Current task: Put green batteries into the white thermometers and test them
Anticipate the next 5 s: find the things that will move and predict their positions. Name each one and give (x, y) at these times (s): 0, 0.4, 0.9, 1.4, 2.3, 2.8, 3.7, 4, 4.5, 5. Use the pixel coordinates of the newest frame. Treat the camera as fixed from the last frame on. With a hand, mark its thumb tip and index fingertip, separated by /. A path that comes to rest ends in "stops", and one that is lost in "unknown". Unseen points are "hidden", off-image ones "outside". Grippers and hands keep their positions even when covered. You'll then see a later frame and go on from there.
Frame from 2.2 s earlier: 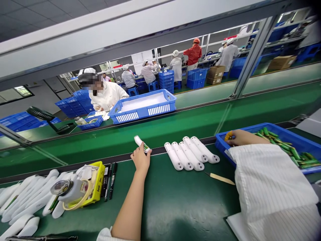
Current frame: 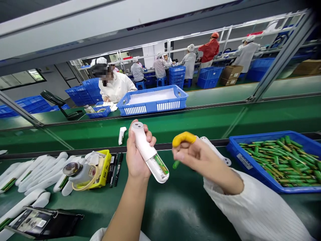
white thermometer: (149, 151) (163, 152) (162, 140) (161, 146) (161, 137) (147, 137) (132, 133) stops
white thermometer: (191, 155) (191, 155) (191, 155) (191, 155) (191, 155) (191, 155) (175, 149) (148, 146) (152, 150) (153, 150)
green battery: (160, 164) (176, 161) hidden hidden hidden hidden hidden hidden hidden hidden
green battery: (176, 164) (183, 167) hidden hidden hidden hidden hidden hidden hidden hidden
green battery: hidden hidden hidden hidden hidden hidden (231, 130) (188, 131) (163, 161) (163, 162)
left hand: (134, 129)/(137, 123) (145, 132)/(147, 122) (135, 131)/(142, 120) (156, 147)/(161, 131) (161, 135)/(166, 135) (149, 141)/(145, 137) (172, 154)/(171, 146) (145, 129)/(145, 122) (140, 131)/(148, 128) (143, 130)/(150, 129)
right hand: (174, 156)/(174, 148) (178, 156)/(180, 149) (175, 152)/(174, 142) (177, 149)/(168, 155) (225, 127)/(223, 134) unknown

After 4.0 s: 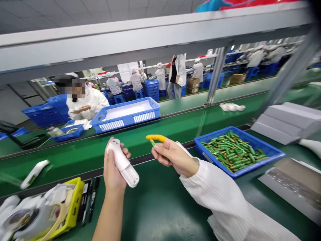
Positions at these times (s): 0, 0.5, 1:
green battery: (152, 143) (132, 177) (131, 178)
left hand: (115, 147)/(115, 139) (110, 150)/(117, 145) (110, 150)/(116, 147)
right hand: (153, 144)/(157, 154) (137, 176)/(138, 180) (132, 181)/(141, 170)

